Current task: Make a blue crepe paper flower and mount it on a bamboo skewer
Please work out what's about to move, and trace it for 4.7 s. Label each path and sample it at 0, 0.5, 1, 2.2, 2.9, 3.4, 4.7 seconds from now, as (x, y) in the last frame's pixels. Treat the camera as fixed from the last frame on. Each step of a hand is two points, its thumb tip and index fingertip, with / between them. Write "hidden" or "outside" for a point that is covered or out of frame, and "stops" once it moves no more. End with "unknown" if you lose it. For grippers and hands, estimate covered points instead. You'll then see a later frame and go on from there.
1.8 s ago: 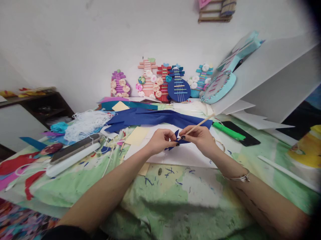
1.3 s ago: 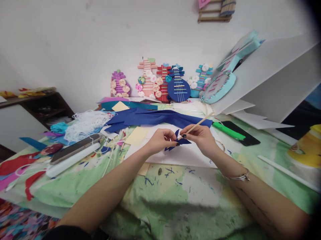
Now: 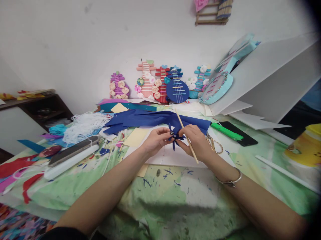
blue crepe paper flower: (175, 137) (174, 137) (174, 136) (172, 135) (174, 146) (173, 147) (172, 148)
bamboo skewer: (187, 136) (186, 139) (187, 137) (190, 130) (181, 135) stops
left hand: (174, 134)/(171, 133) (177, 139)/(172, 136) (171, 129)/(168, 129) (167, 128)/(161, 124) (175, 139)/(172, 129) (174, 139)/(174, 128) (176, 138)/(175, 137)
right hand: (179, 138)/(180, 138) (181, 136)/(180, 141) (182, 135)/(181, 140) (185, 133)/(180, 127) (186, 136)/(181, 129) (183, 136)/(176, 134) (183, 136)/(181, 140)

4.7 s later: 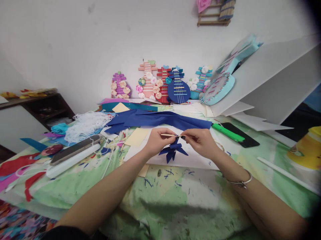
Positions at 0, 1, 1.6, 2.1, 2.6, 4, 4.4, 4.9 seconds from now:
blue crepe paper flower: (174, 148) (175, 148) (176, 148) (179, 138) (180, 139) (178, 150) stops
bamboo skewer: (183, 136) (184, 139) (184, 139) (186, 142) (187, 142) (184, 138) stops
left hand: (178, 138)/(176, 137) (177, 142)/(178, 138) (179, 142)/(179, 138) (179, 143)/(179, 141) (181, 144)/(181, 141) (180, 140)/(182, 141) stops
right hand: (185, 137)/(183, 140) (181, 139)/(185, 141) (182, 137)/(185, 142) (183, 144)/(185, 143) (183, 144)/(186, 144) (183, 137)/(189, 145) stops

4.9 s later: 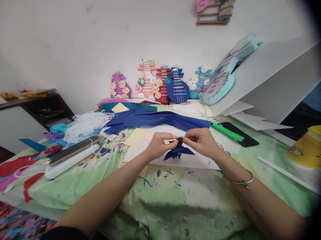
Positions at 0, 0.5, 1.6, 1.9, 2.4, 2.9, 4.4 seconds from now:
blue crepe paper flower: (178, 150) (179, 148) (177, 150) (179, 155) (181, 159) (179, 144) (180, 143)
bamboo skewer: (184, 140) (184, 139) (182, 140) (182, 145) (182, 145) (183, 123) (187, 125)
left hand: (179, 141)/(182, 142) (178, 146)/(185, 140) (179, 141)/(181, 143) (180, 146)/(182, 146) (179, 152)/(181, 150) (174, 136)/(176, 137) (176, 140)/(176, 137)
right hand: (182, 138)/(188, 145) (181, 140)/(185, 142) (180, 141)/(184, 142) (181, 143)/(186, 145) (183, 143)/(183, 147) (179, 144)/(181, 136) (179, 146)/(178, 138)

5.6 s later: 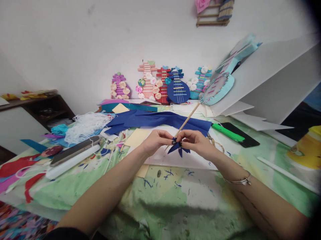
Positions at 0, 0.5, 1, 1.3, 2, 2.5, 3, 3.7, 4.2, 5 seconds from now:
blue crepe paper flower: (178, 146) (177, 147) (178, 150) (178, 150) (173, 135) (173, 134) (175, 136) (177, 136) (182, 148) (182, 153)
bamboo skewer: (183, 126) (183, 126) (182, 126) (182, 126) (167, 119) (166, 120) (167, 120) (170, 122) (186, 127) (186, 131)
left hand: (175, 144)/(174, 139) (175, 143)/(173, 140) (175, 143)/(173, 140) (175, 143)/(173, 140) (171, 131)/(167, 130) (172, 132)/(166, 132) (172, 134)/(167, 133) (173, 135)/(169, 133) (179, 144)/(177, 140) (179, 143)/(175, 140)
right hand: (180, 144)/(178, 142) (181, 145)/(179, 144) (182, 148)/(181, 147) (183, 148)/(182, 147) (175, 141)/(177, 146) (175, 138)/(175, 137) (176, 136)/(177, 137) (188, 127)/(189, 133) (181, 134)/(177, 134) (179, 142)/(177, 141)

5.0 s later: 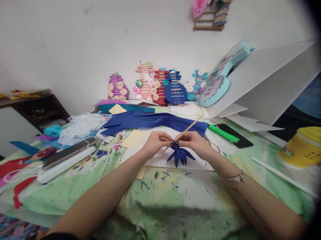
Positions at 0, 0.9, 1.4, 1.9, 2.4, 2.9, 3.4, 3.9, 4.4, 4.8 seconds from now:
blue crepe paper flower: (180, 154) (178, 155) (174, 160) (173, 161) (172, 160) (174, 156) (173, 154) (174, 151) stops
bamboo skewer: (183, 133) (189, 135) (190, 142) (189, 143) (189, 142) (189, 143) (188, 143) (188, 142) stops
left hand: (176, 144)/(173, 141) (176, 145)/(176, 144) (174, 150)/(175, 147) (172, 151)/(176, 139) (172, 150)/(175, 140) (172, 147)/(172, 143) (173, 145)/(171, 143) (174, 140)/(172, 140) (175, 143)/(172, 140) (176, 143)/(172, 142)
right hand: (176, 143)/(175, 142) (176, 146)/(174, 146) (175, 147)/(177, 146) (175, 147)/(175, 146) (175, 148)/(176, 146) (178, 145)/(180, 143) (178, 145)/(180, 142) (179, 143)/(181, 139) (180, 143)/(180, 138) (181, 141)/(183, 140)

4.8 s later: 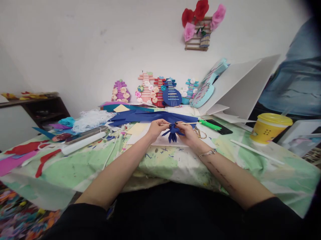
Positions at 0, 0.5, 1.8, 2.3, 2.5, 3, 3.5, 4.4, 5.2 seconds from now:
bamboo skewer: (183, 124) (183, 123) (183, 122) (183, 122) (183, 122) (181, 121) (182, 122) (173, 112) (171, 115)
left hand: (172, 125)/(169, 126) (171, 125)/(169, 123) (171, 125)/(169, 122) (170, 125)/(170, 121) (169, 124)/(171, 121) (170, 125)/(172, 122) (173, 132)/(173, 133) (170, 123)/(170, 121) (171, 125)/(170, 123)

